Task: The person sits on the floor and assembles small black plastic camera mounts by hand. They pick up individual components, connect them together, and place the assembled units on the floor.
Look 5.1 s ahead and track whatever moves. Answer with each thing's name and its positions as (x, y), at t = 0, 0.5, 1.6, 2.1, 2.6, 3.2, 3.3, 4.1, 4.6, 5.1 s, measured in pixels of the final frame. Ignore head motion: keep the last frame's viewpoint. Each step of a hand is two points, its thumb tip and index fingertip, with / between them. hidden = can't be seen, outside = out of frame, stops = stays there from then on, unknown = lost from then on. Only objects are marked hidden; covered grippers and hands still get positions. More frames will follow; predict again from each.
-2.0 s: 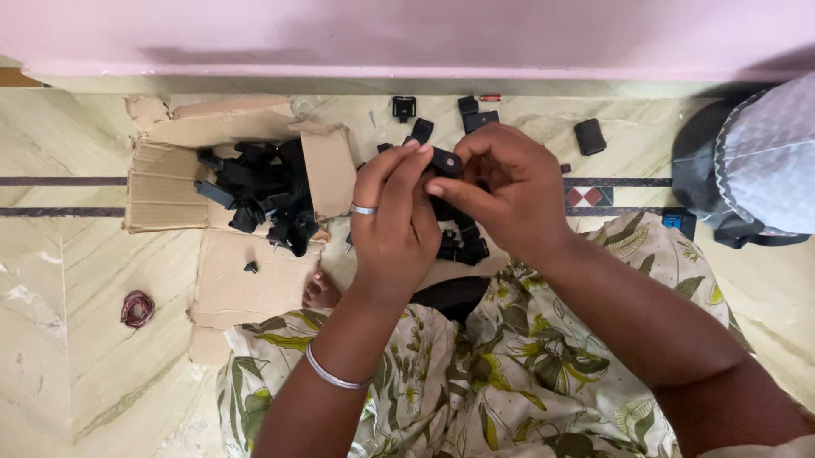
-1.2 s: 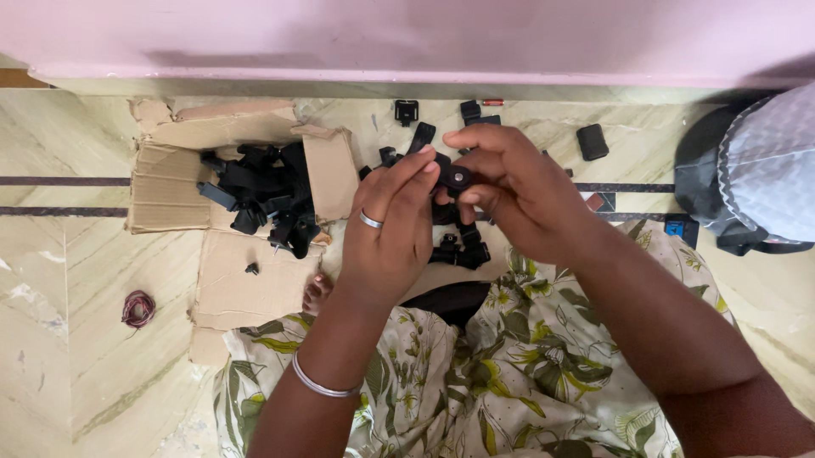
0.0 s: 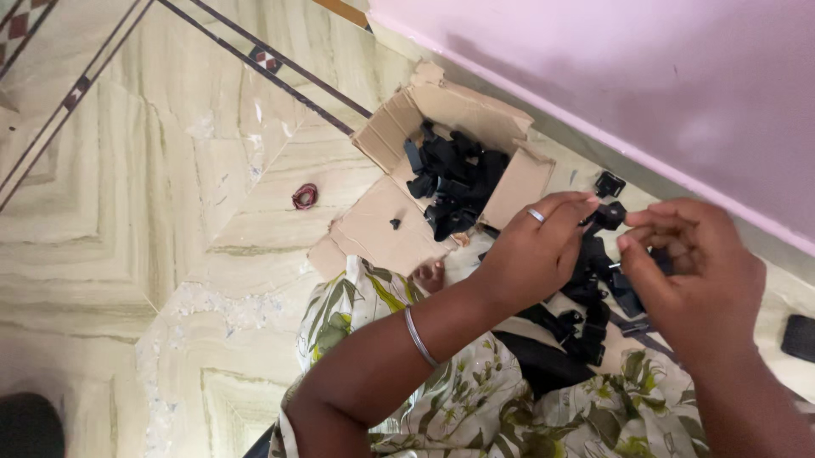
black camera mount with strap: (605, 216) (601, 232) (600, 218) (606, 232) (605, 224) (602, 230) (601, 230) (593, 243) (596, 238) (600, 245)
left hand: (582, 229)/(594, 204) (584, 240)/(597, 217) (587, 228)/(595, 203) (597, 239)/(608, 209) (595, 235)/(606, 207) (597, 238)/(602, 212) (594, 238)/(600, 212) (595, 251)/(604, 227) (599, 243)/(603, 215) (593, 259)/(607, 225)
right hand: (621, 237)/(658, 209) (608, 240)/(637, 199) (631, 234)/(648, 208) (642, 236)/(650, 203) (620, 239)/(640, 213) (611, 241)/(626, 225) (607, 240)/(625, 227) (606, 242)/(607, 220) (613, 247)/(619, 228) (595, 264)/(617, 227)

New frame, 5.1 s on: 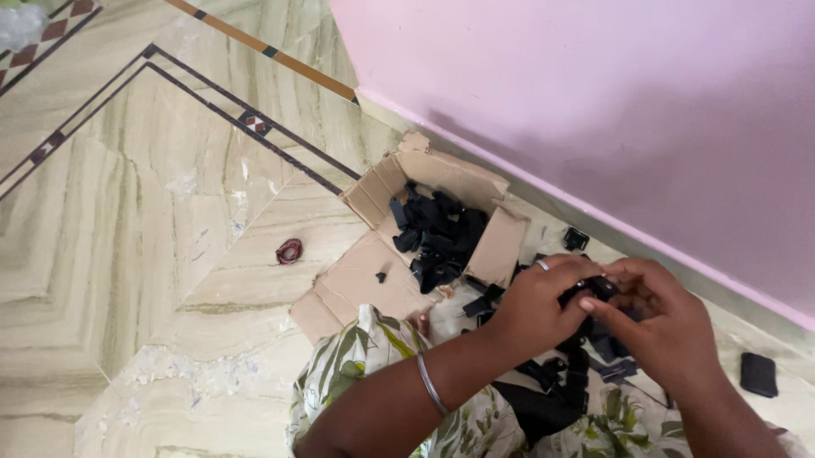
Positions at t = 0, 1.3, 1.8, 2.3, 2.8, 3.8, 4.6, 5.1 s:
black camera mount with strap: (593, 288) (583, 298) (555, 293) (559, 316) (555, 328) (556, 344) (575, 340) (614, 374)
left hand: (589, 299)/(599, 269) (583, 305)/(594, 285) (546, 300)/(562, 282) (545, 317)/(565, 303) (533, 332)/(562, 331) (539, 348)/(562, 350) (556, 369)/(582, 369) (589, 377)/(612, 371)
right hand: (591, 305)/(605, 271) (579, 307)/(584, 288) (667, 368)/(682, 358) (665, 337)/(679, 333) (643, 325)/(678, 335) (561, 350)/(562, 330) (544, 345)/(557, 343) (558, 318)/(558, 309)

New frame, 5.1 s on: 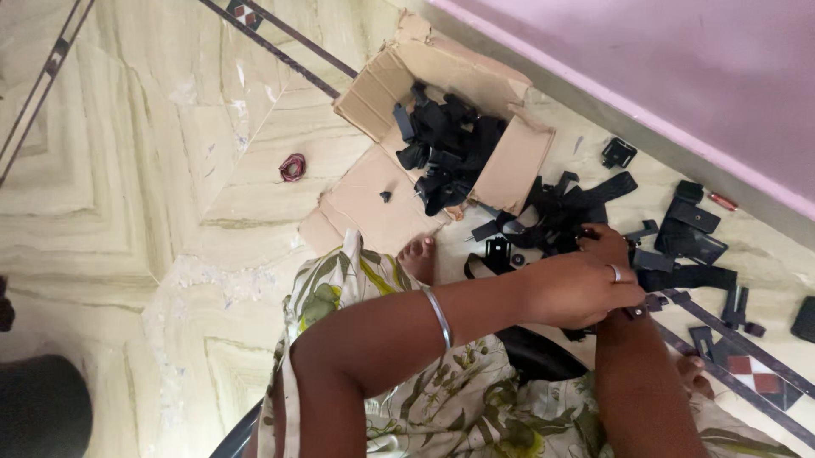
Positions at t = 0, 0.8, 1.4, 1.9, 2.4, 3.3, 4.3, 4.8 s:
black camera mount with strap: (633, 305) (576, 217) (549, 197) (570, 200) (588, 201) (611, 243) (611, 288) (624, 310)
small black mount connector: hidden (600, 197) (570, 197) (585, 201) (599, 196) hidden hidden (650, 316)
left hand: (604, 307)/(631, 302) (566, 219)/(568, 211) (556, 200)/(550, 187) (568, 196)/(566, 188) (586, 210)/(591, 201) (617, 242)/(627, 226) (619, 308)/(604, 294) (623, 325)/(621, 311)
right hand: (586, 244)/(588, 235) (601, 197)/(606, 199) (565, 212)/(565, 188) (566, 200)/(574, 186) (594, 206)/(598, 197) (630, 247)/(648, 234) (645, 299)/(669, 268) (628, 316)/(660, 302)

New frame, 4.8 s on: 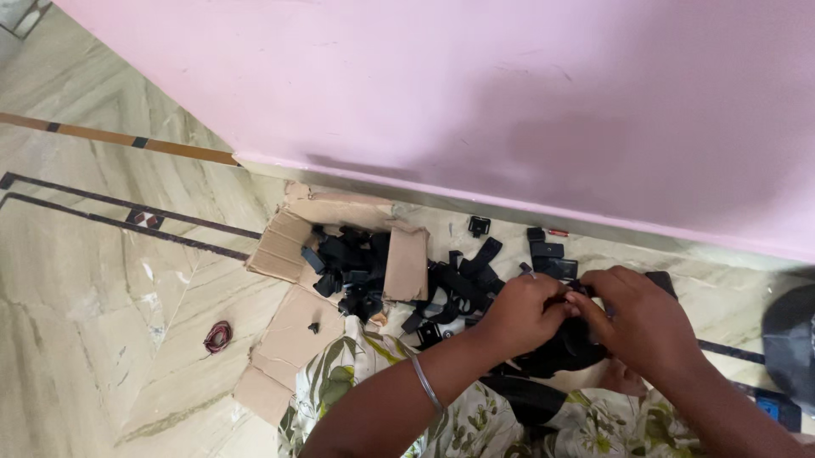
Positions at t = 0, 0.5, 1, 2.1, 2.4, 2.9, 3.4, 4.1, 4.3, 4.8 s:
black camera mount with strap: (569, 298) (574, 298) (579, 305) (581, 302) (589, 309) (584, 305) (585, 297) (574, 305) (570, 305) (572, 290)
small black mount connector: (586, 293) (589, 295) (594, 301) hidden hidden (602, 306) (600, 290) (604, 308) (595, 306) (602, 283)
left hand: (574, 308)/(568, 301) (583, 311)/(575, 297) (587, 317)/(574, 304) (590, 309)/(590, 295) (596, 313)/(604, 296) (593, 321)/(590, 302) (593, 305)/(594, 290) (579, 323)/(576, 303) (578, 322)/(574, 305) (564, 294)/(568, 273)
right hand: (574, 299)/(586, 282) (595, 292)/(582, 289) (601, 289)/(585, 291) (585, 306)/(588, 279) (598, 299)/(600, 287) (606, 285)/(599, 285) (615, 264)/(606, 269) (569, 310)/(586, 311) (567, 314)/(575, 307) (593, 293)/(587, 276)

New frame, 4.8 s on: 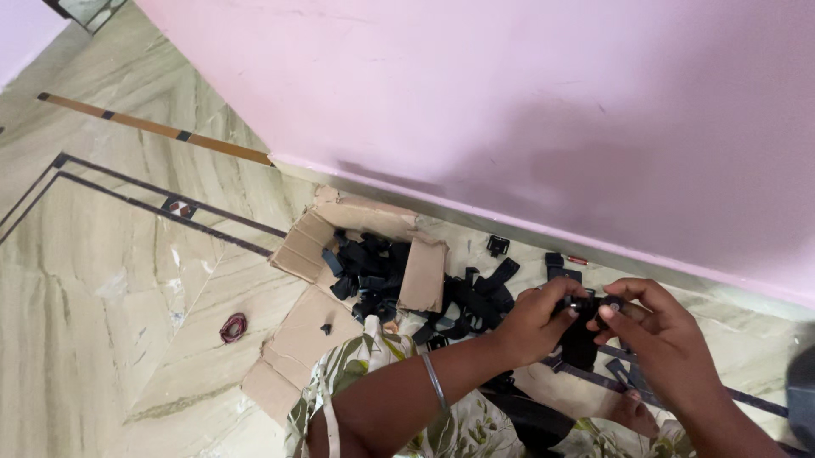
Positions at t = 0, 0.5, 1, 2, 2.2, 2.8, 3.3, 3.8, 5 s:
black camera mount with strap: (581, 309) (574, 313) (599, 349) (575, 347) (571, 336) (569, 341) (569, 335) (574, 339) (541, 299)
small black mount connector: (611, 305) (622, 309) (637, 340) (597, 346) (589, 335) (591, 336) (593, 336) (604, 336) hidden
left hand: (572, 313)/(578, 293) (555, 322)/(562, 304) (580, 350)/(593, 331) (582, 349)/(595, 334) (574, 344)/(590, 326) (587, 338)/(595, 332) (583, 336)/(590, 324) (591, 346)/(593, 324) (528, 298)/(549, 285)
right hand: (602, 315)/(597, 297) (636, 319)/(629, 297) (647, 353)/(640, 327) (603, 365)/(601, 345) (607, 365)/(602, 341) (596, 359)/(602, 331) (587, 357)/(593, 325) (602, 354)/(603, 326) (553, 370)/(554, 341)

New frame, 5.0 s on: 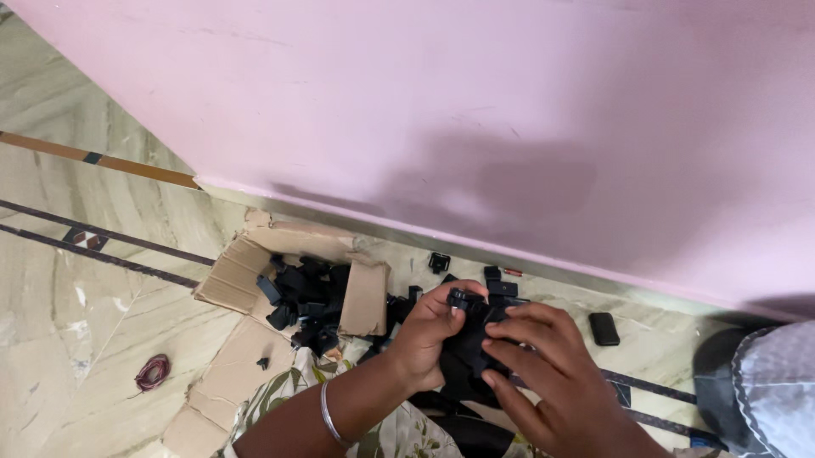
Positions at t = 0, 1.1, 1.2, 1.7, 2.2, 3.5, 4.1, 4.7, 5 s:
black camera mount with strap: (471, 309) (469, 310) (452, 290) (455, 277) (433, 254) (417, 259) (421, 272) (415, 266) (416, 264)
black elastic harness strap: (424, 303) (424, 303) (424, 303) (424, 303) (454, 273) (472, 283) (465, 310) (434, 308) (436, 309)
left hand: (459, 308)/(481, 294) (468, 317)/(476, 300) (455, 297)/(460, 279) (435, 284)/(449, 262) (414, 264)/(428, 240) (406, 265)/(414, 241) (410, 274)/(417, 257) stops
right hand: (484, 381)/(484, 351) (546, 267)/(546, 267) (538, 245)/(539, 248) (470, 282)/(474, 267) (445, 331)/(441, 307) (514, 279)/(514, 282) (506, 291)/(510, 291) (468, 334)/(461, 312) (465, 307)/(468, 292)

